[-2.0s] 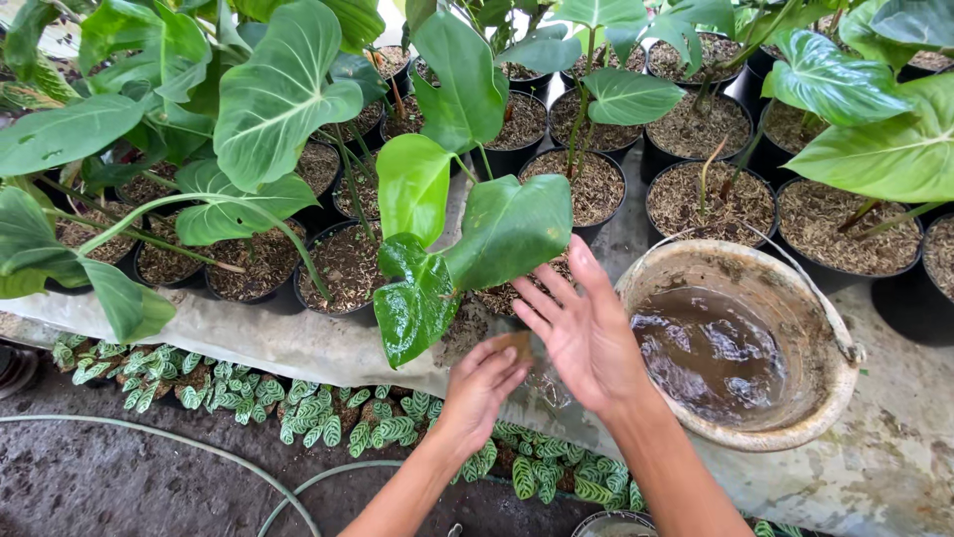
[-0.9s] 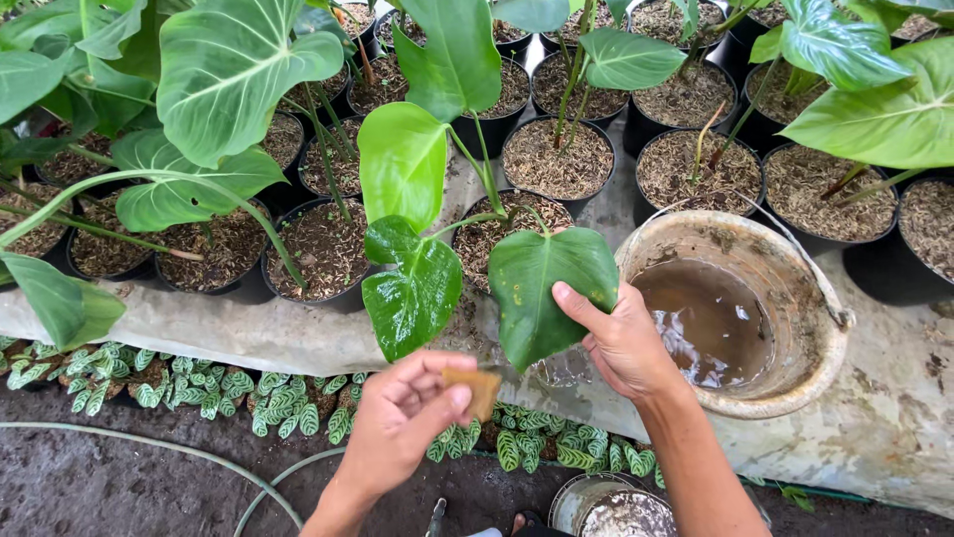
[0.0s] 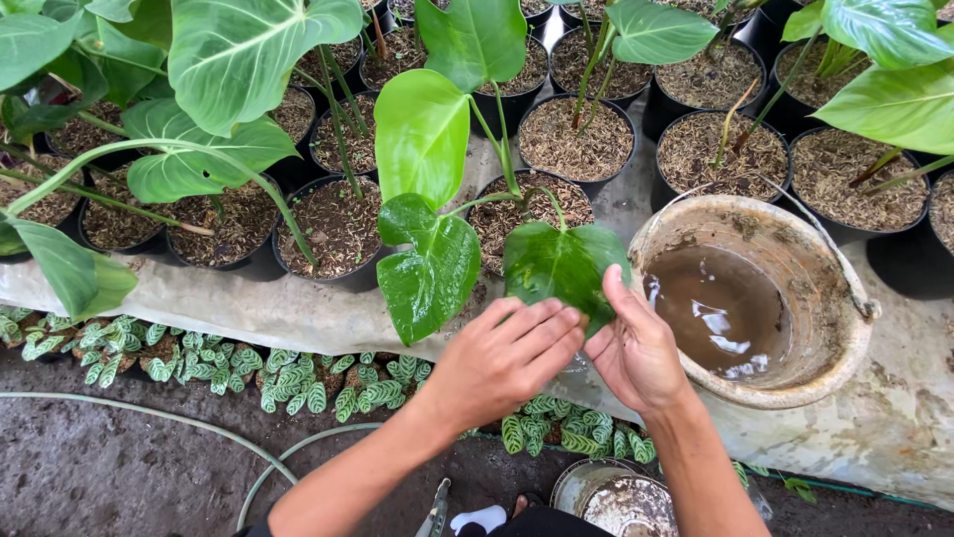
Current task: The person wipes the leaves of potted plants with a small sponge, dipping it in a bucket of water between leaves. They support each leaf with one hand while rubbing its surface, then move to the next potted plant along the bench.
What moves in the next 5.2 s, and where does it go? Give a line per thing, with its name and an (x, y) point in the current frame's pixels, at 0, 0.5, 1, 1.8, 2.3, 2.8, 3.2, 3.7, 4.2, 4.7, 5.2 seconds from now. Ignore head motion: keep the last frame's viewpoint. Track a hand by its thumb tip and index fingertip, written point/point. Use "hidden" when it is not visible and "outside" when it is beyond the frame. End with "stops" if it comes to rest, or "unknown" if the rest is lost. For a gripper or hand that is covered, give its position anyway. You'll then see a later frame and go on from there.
small brown sponge: (581, 246) (583, 239) (567, 268) (572, 245) (576, 231) (565, 249) (556, 265) (621, 268) (578, 276) (532, 285) (573, 235)
dark green heart-shaped leaf: (566, 273) (578, 273) (579, 275) (562, 267) (579, 266) (563, 256) (570, 264) (557, 252) (559, 263) (573, 236) (587, 247)
left hand: (555, 351)/(574, 324) (561, 278)/(581, 245) (546, 283)/(566, 254) (532, 353)/(547, 336) (555, 247)/(571, 216) (582, 321)/(612, 298) (534, 283)/(556, 264) (589, 309)/(620, 285) (518, 355)/(546, 344) (514, 299)/(526, 276) (543, 255)/(562, 227)
right hand: (621, 270)/(576, 259) (625, 266)/(579, 250) (625, 269)/(580, 260) (631, 258)/(577, 249) (615, 267)/(579, 242) (668, 262)/(590, 259) (596, 272)/(573, 248) (666, 258)/(590, 246) (591, 275)/(577, 254) (610, 265)/(594, 241) (599, 281)/(583, 255)

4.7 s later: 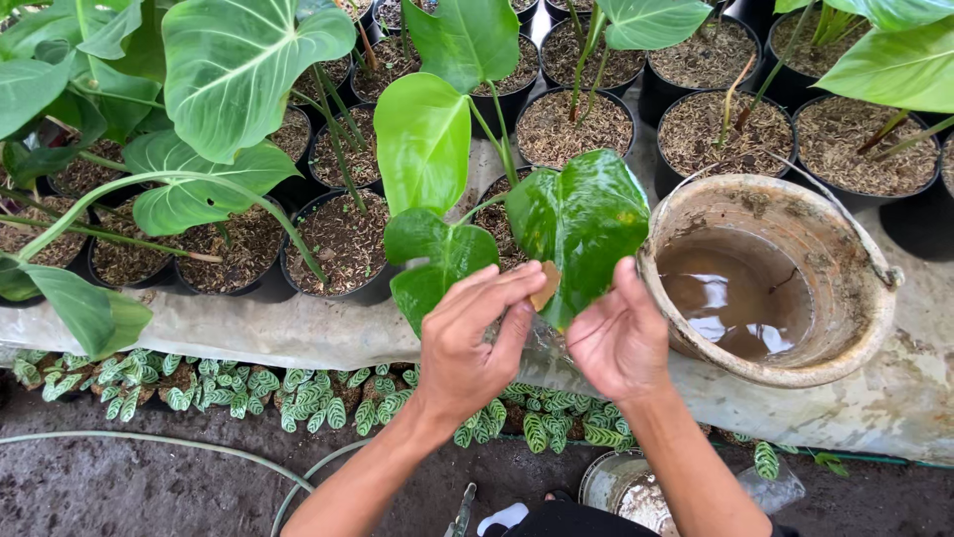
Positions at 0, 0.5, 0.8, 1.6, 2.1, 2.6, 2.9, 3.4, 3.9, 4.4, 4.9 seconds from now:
small brown sponge: (546, 283) (582, 229) (628, 263) (536, 314) (598, 225) (578, 248) (566, 261) (576, 248) (585, 236) (593, 224) (586, 231)
dark green heart-shaped leaf: (581, 230) (596, 240) (590, 230) (599, 228) (627, 226) (605, 248) (613, 249) (617, 250) (636, 240) (636, 246) (631, 249)
left hand: (528, 299)/(538, 275) (554, 252)/(571, 223) (596, 308)/(627, 281) (520, 323)/(529, 294) (580, 252)/(600, 224) (583, 369)/(613, 347) (548, 282)/(565, 261) (576, 347)/(603, 327) (590, 318)/(614, 292) (559, 257)/(588, 233) (563, 271)/(583, 246)
right hand: (621, 256)/(603, 233) (611, 272)/(592, 248) (661, 281)/(621, 265) (670, 252)/(626, 244) (663, 268)/(625, 232) (637, 283)/(603, 257) (640, 280)/(608, 250) (652, 283)/(616, 256) (669, 266)/(635, 238) (668, 270)/(632, 234) (661, 275)/(625, 244)

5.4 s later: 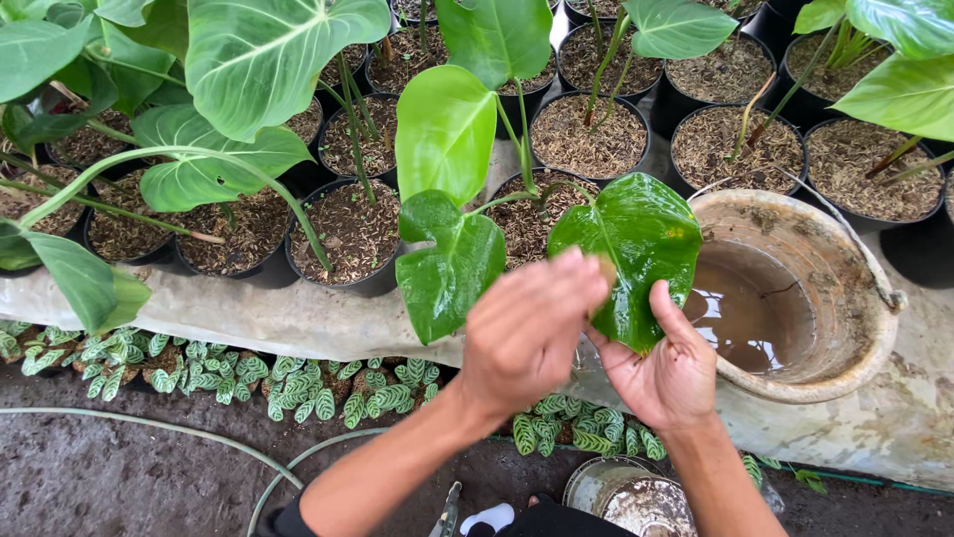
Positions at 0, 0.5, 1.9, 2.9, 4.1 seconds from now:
small brown sponge: (602, 274) hidden hidden (554, 287) (587, 210)
dark green heart-shaped leaf: (632, 254) (624, 257) (661, 188) (649, 227) (648, 228)
left hand: (577, 297)/(600, 277) (600, 356)/(628, 339) (685, 323)/(708, 309) (550, 289)/(548, 264) (581, 232)/(582, 203)
right hand: (665, 284)/(625, 255) (665, 293)/(624, 265) (706, 194)/(658, 194) (709, 234)/(653, 218) (618, 260)/(607, 220)

